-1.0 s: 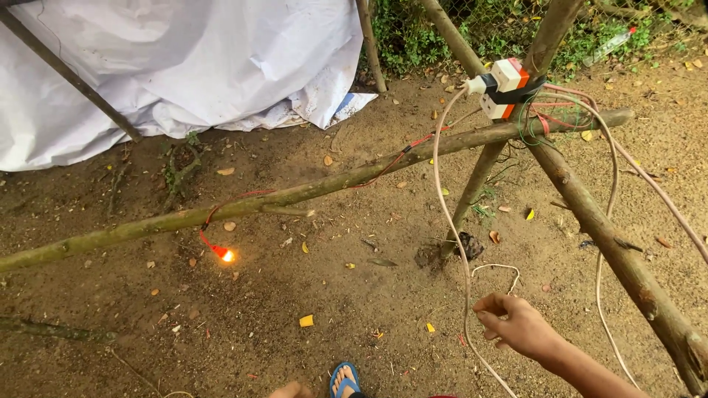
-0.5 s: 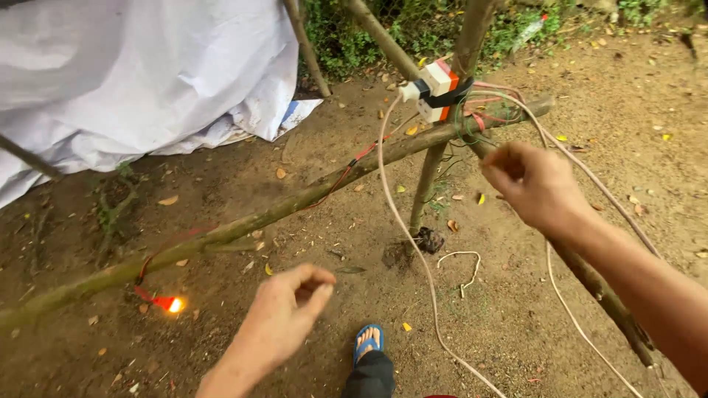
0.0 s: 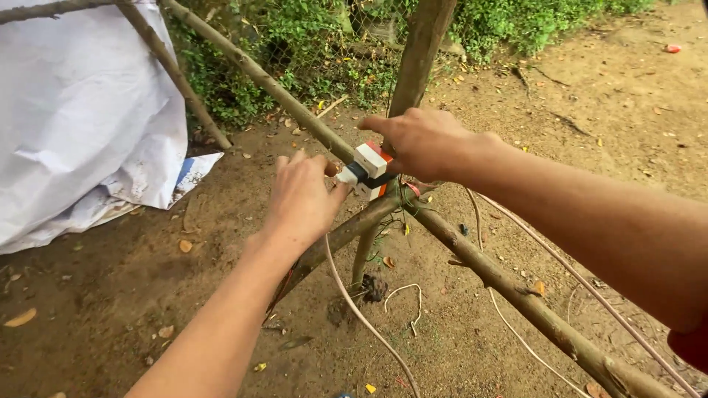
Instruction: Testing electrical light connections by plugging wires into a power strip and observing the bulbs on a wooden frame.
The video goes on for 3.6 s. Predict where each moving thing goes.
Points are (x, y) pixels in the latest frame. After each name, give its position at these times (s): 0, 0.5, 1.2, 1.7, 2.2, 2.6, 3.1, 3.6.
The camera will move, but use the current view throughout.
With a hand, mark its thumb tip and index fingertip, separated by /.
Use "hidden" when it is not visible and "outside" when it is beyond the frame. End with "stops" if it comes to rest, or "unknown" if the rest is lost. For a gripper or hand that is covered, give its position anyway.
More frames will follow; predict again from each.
white plug with black tape and cord: (351, 174) (355, 172) (355, 175) (353, 173) (357, 176) (357, 178) (354, 183) (362, 242)
left hand: (341, 187)/(336, 181) (353, 189)/(338, 181) (350, 189)/(336, 187) (347, 187)/(334, 187) (351, 191)/(336, 196) (352, 193)/(339, 197) (348, 201)/(334, 204) (360, 261)/(361, 253)
right hand: (398, 171)/(370, 135) (385, 167)/(372, 148) (386, 169)/(368, 151) (393, 174)/(365, 148) (393, 175)/(370, 149) (393, 175)/(371, 150) (392, 172)/(370, 151) (379, 180)/(361, 136)

